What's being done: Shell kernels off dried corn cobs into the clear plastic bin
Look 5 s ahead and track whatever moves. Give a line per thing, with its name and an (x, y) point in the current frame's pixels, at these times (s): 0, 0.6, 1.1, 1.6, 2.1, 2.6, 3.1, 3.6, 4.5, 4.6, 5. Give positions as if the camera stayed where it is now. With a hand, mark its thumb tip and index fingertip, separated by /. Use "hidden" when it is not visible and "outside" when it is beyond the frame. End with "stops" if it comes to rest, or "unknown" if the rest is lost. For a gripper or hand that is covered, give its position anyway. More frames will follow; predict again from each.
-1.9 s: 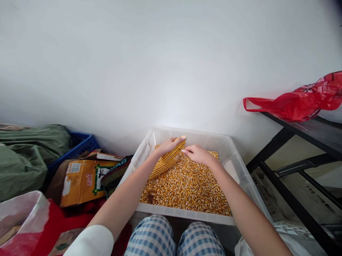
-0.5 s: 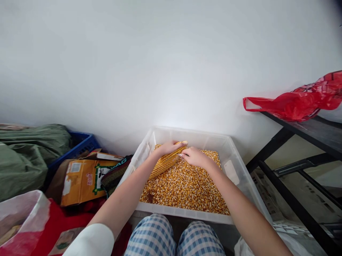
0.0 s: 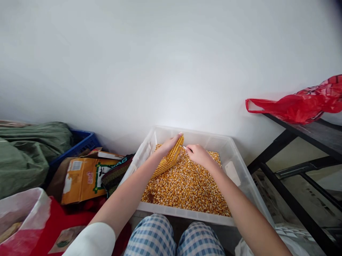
small green-handled metal pick: (185, 148) (185, 146) (186, 145) (183, 149) (189, 143) (199, 137) (190, 144) (191, 144) (190, 145) (190, 145) (192, 147)
right hand: (186, 148)/(188, 154) (186, 146)/(187, 150) (186, 145)/(187, 152) (185, 149)/(186, 152) (188, 143)/(189, 148) (195, 136)/(193, 142) (188, 143)/(187, 145) (189, 143)/(187, 144) (189, 144)/(188, 147) (189, 144)/(188, 148) (188, 147)/(190, 153)

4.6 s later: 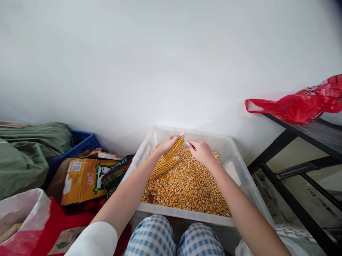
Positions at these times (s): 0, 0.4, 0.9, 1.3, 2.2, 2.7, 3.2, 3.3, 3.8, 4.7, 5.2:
dried yellow corn cob: (175, 148) (174, 150) (171, 150) (171, 150) (172, 152) (177, 152) (178, 147) (179, 146) (184, 152) stops
small green-handled metal pick: (190, 145) (192, 147) (192, 145) (192, 145) (192, 147) (190, 152) (187, 149) (190, 141) (191, 178) stops
left hand: (182, 135)/(181, 144) (183, 140)/(179, 147) (183, 140)/(179, 148) (181, 138)/(177, 147) (183, 143)/(179, 150) (185, 152)/(180, 154) unknown
right hand: (189, 145)/(188, 148) (188, 147)/(190, 154) (188, 147)/(187, 151) (189, 146)/(188, 150) (189, 148)/(189, 153) (188, 155)/(188, 160) (185, 149)/(186, 154) (188, 141)/(184, 144) (188, 136)/(182, 137) (188, 138)/(183, 139) (187, 139)/(183, 138)

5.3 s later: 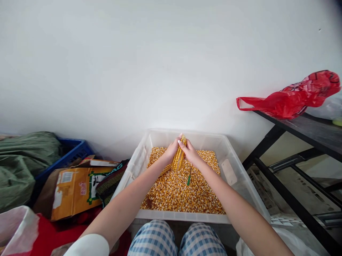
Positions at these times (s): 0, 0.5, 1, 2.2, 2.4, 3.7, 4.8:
dried yellow corn cob: (180, 154) (178, 153) (177, 154) (174, 151) (174, 151) stops
left hand: (181, 136)/(187, 144) (181, 135)/(188, 143) (181, 136)/(187, 144) (176, 133)/(178, 138) (175, 132)/(177, 138) (172, 131)/(178, 142) (172, 132)/(178, 142)
right hand: (181, 142)/(179, 139) (182, 141)/(179, 137) (179, 144)/(179, 138) (177, 145)/(172, 140) (174, 148)/(171, 140) (171, 157)/(169, 146) (171, 165)/(169, 148)

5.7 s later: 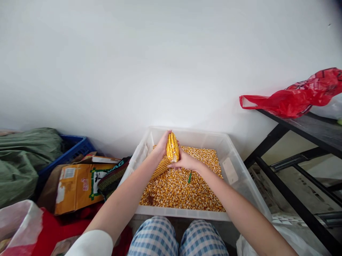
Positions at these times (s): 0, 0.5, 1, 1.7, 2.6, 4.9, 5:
dried yellow corn cob: (173, 148) (174, 148) (180, 148) (181, 151) stops
right hand: (169, 168)/(170, 148) (175, 145)/(171, 145) (187, 140)/(181, 143) (186, 145)/(186, 145) (181, 150)/(182, 149) (180, 144)/(177, 144) (180, 144)/(177, 144)

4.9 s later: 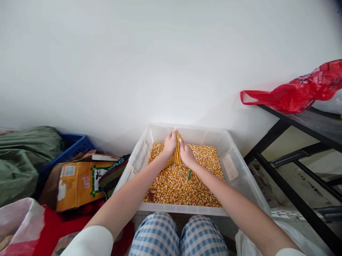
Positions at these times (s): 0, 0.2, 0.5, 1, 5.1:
dried yellow corn cob: (177, 149) (178, 149) (177, 147) (179, 149) (174, 156)
left hand: (176, 130)/(179, 138) (175, 130)/(179, 138) (173, 127)/(178, 134) (177, 129)/(179, 136) (179, 143)/(175, 146)
right hand: (179, 141)/(176, 141) (179, 141)/(177, 141) (181, 136)/(174, 137) (181, 137)/(174, 137) outside

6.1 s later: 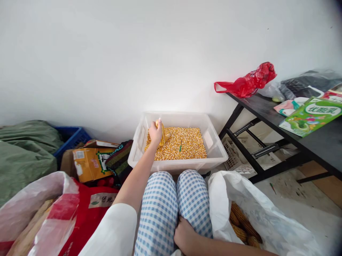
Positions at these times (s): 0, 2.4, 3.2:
dried yellow corn cob: (161, 134) (169, 128) (168, 128)
right hand: (174, 246)/(171, 246) (168, 120)/(167, 119) (168, 121)/(166, 121)

